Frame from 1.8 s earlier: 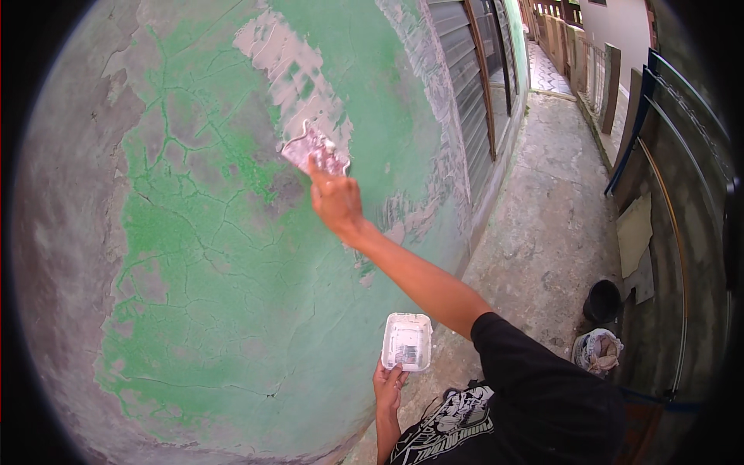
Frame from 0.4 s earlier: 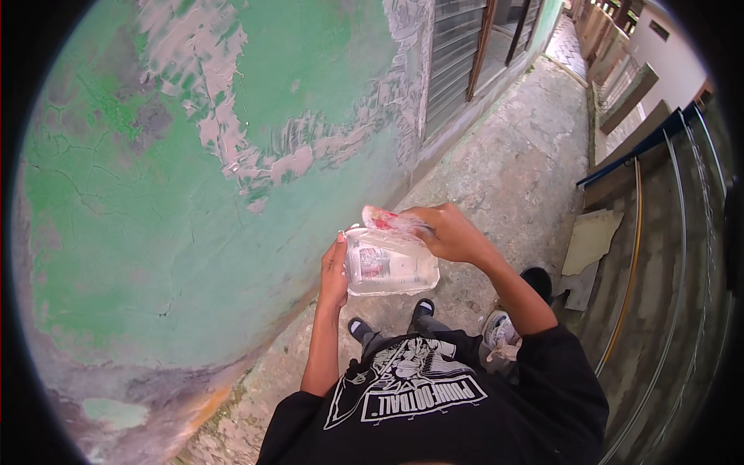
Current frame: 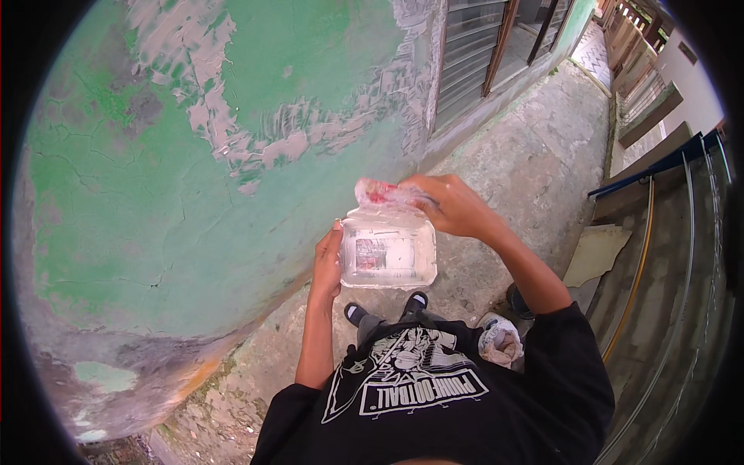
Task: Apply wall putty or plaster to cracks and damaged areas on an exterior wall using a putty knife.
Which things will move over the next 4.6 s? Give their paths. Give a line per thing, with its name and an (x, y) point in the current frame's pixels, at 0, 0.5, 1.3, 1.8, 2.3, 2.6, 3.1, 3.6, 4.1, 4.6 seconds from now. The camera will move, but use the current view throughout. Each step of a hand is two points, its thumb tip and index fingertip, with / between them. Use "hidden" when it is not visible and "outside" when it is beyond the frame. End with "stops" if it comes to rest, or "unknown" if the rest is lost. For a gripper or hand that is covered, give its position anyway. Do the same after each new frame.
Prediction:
putty-smeared red and white plastic scraper: (386, 195) (406, 214) (392, 228) (363, 259) (352, 257) (350, 251) (360, 199) (311, 168) (225, 92) (192, 119)
white plastic putty tray: (387, 250) (399, 248) (373, 237) (369, 246) (367, 253) (365, 253) (354, 248) (294, 229) (265, 245) (262, 268)
left hand: (337, 225)/(356, 223) (348, 228)/(366, 228) (321, 231)/(335, 222) (324, 229)/(342, 230) (321, 238)/(337, 239) (318, 238)/(334, 239) (308, 236)/(325, 236) (249, 230)/(268, 224) (224, 254)/(240, 245) (228, 273)/(242, 264)
right hand: (417, 204)/(403, 188) (423, 226)/(423, 216) (419, 236)/(414, 226) (387, 259)/(373, 253) (383, 253)/(369, 248) (380, 249)/(370, 244) (377, 206)/(369, 198) (332, 170)/(326, 155) (235, 125)/(234, 97) (192, 156)/(189, 122)

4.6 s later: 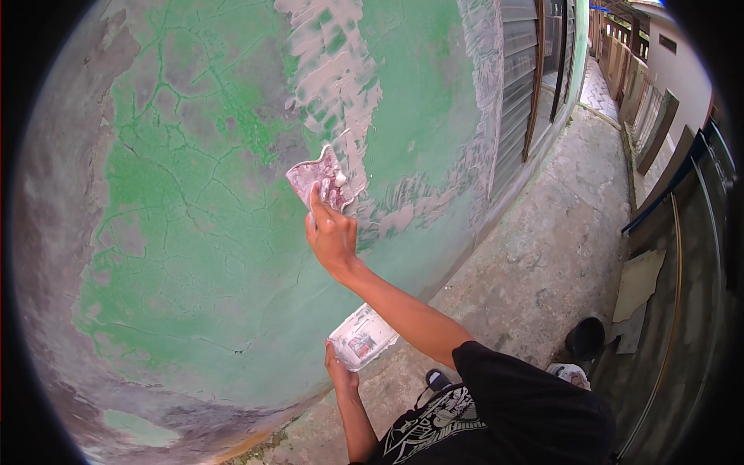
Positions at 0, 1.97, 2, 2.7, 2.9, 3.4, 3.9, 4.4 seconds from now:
putty-smeared red and white plastic scraper: (320, 180) (345, 192) (341, 195) (326, 170) (320, 179) (329, 185) (377, 283) (392, 289)
white plastic putty tray: (364, 337) (364, 342) (362, 343) (356, 343) (357, 340) (362, 337) (369, 335) (383, 348)
left hand: (326, 343)/(341, 334) (333, 331)/(349, 328) (332, 331)/(347, 329) (327, 326)/(342, 328) (327, 324)/(342, 325) unknown
right hand: (315, 218)/(319, 183) (333, 227)/(342, 196) (330, 229)/(340, 198) (314, 206)/(324, 177) (316, 218)/(325, 186) (322, 221)/(327, 191) (392, 287)/(384, 270) (410, 294)/(398, 281)

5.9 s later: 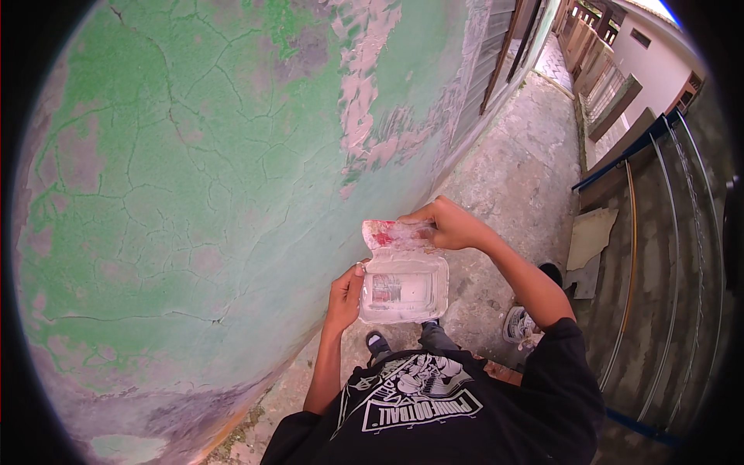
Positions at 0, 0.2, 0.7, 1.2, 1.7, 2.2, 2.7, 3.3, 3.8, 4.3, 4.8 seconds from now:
putty-smeared red and white plastic scraper: (398, 237) (402, 230) (438, 179) (409, 230) (395, 242) (418, 241) (399, 247) (401, 246) (407, 209) (385, 152) (360, 171)
white plastic putty tray: (403, 288) (400, 295) (389, 285) (386, 266) (380, 259) (376, 249) (384, 235) (385, 236) (358, 259) (339, 269) (328, 281)
left hand: (359, 268)/(370, 264) (360, 274)/(372, 272) (339, 269)/(355, 273) (359, 264)/(367, 261) (358, 264)/(359, 253) (348, 266)/(347, 252) (359, 267)/(356, 252) (361, 268)/(358, 255) (326, 280)/(329, 270) (305, 289)/(310, 281) (297, 300)/(302, 293)
right hand: (428, 235)/(399, 222) (427, 226)/(401, 212) (451, 190)/(451, 174) (412, 244)/(419, 236) (401, 252)/(407, 245) (433, 243)/(441, 240) (414, 247)/(422, 240) (412, 242)/(414, 236) (424, 217)/(426, 207) (393, 162)/(396, 145) (358, 200)/(368, 178)

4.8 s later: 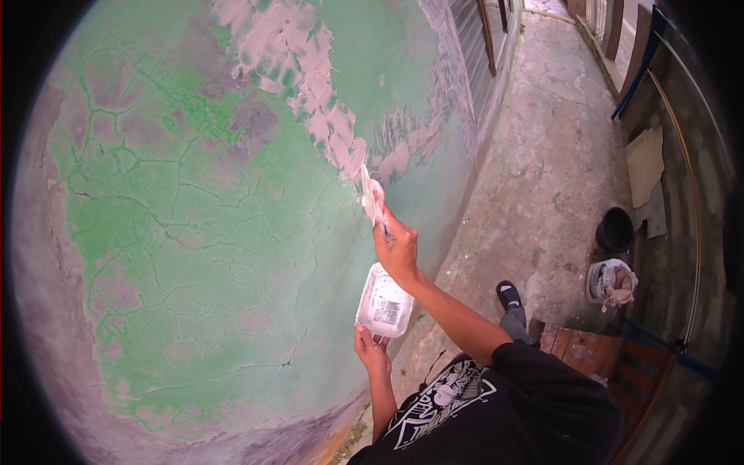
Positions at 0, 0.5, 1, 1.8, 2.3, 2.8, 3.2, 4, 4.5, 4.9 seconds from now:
putty-smeared red and white plastic scraper: (372, 195) (369, 190) (378, 191) (381, 189) (337, 220) (343, 200) (374, 197) (373, 209) (383, 212) (344, 213)
white plastic putty tray: (386, 301) (382, 313) (384, 311) (394, 310) (392, 326) (397, 325) (403, 320) (404, 325) (405, 324) (398, 336)
left hand: (359, 326)/(365, 317) (356, 339)/(362, 330) (357, 338)/(364, 329) (366, 336)/(373, 326) (368, 347)/(373, 338) (371, 348)/(377, 338) (375, 344)/(380, 335) (377, 348)/(383, 339) (377, 347)/(384, 338) (372, 355)/(378, 346)
right hand: (380, 223)/(382, 199) (371, 217)/(375, 194) (380, 197)/(388, 172) (382, 217)/(386, 190) (348, 250)/(344, 222) (350, 234)/(344, 207) (377, 221)/(376, 195) (378, 214)/(379, 195) (384, 230)/(386, 206) (338, 246)/(342, 215)

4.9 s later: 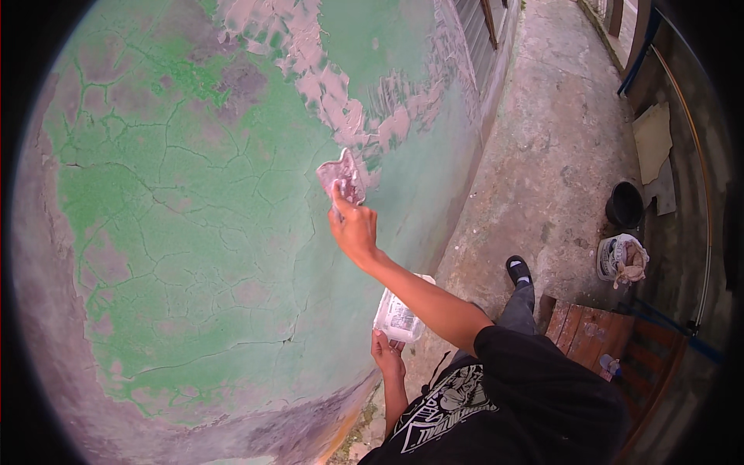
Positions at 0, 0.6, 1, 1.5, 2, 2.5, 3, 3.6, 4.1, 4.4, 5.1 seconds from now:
putty-smeared red and white plastic scraper: (341, 179) (332, 175) (359, 175) (368, 186) (347, 209) (370, 199) (397, 192) (370, 235) (371, 205) (412, 207) (522, 148)
white plastic putty tray: (403, 310) (410, 306) (412, 299) (412, 270) (412, 275) (415, 282) (409, 283) (403, 290) (406, 292) (420, 270) (495, 160)
left hand: (376, 331)/(383, 322) (382, 325)/(389, 317) (385, 317)/(391, 309) (379, 295)/(385, 285) (379, 302)/(386, 292) (386, 304)/(391, 292) (381, 311)/(385, 298) (376, 312)/(382, 300) (374, 316)/(384, 307) (377, 290)/(390, 284) (490, 186)/(477, 178)
right hand: (336, 214)/(339, 181) (336, 209)/(329, 180) (366, 210)/(362, 183) (376, 220)/(375, 194) (353, 239)/(350, 214) (377, 220)/(374, 198) (404, 202)/(404, 187) (387, 245)/(386, 233) (379, 218)/(380, 208) (431, 202)/(430, 190) (519, 123)/(513, 121)

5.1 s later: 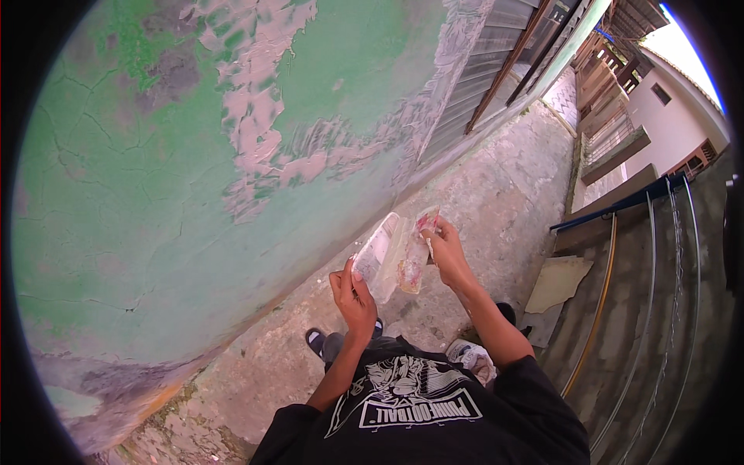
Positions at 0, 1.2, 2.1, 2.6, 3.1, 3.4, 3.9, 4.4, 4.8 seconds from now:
putty-smeared red and white plastic scraper: (409, 255) (388, 225) (394, 250) (377, 249) (377, 248) (378, 250) (369, 247) (402, 220) (422, 200)
white plastic putty tray: (375, 253) (365, 243) (342, 250) (352, 243) (356, 237) (356, 236) (349, 248) (337, 237) (336, 230)
left hand: (356, 274)/(350, 259) (369, 279)/(366, 257) (312, 261)/(313, 248) (326, 262)/(327, 248) (336, 266)/(332, 248) (337, 267)/(333, 249) (333, 264)/(332, 247) (299, 252)/(309, 245) (294, 242)/(302, 236)
right hand: (420, 233)/(418, 226) (387, 226)/(395, 215) (413, 234)/(414, 219) (396, 241)/(397, 228) (390, 245)/(392, 227) (389, 245)/(391, 227) (389, 246)/(392, 226) (418, 231)/(427, 214) (439, 209)/(442, 196)

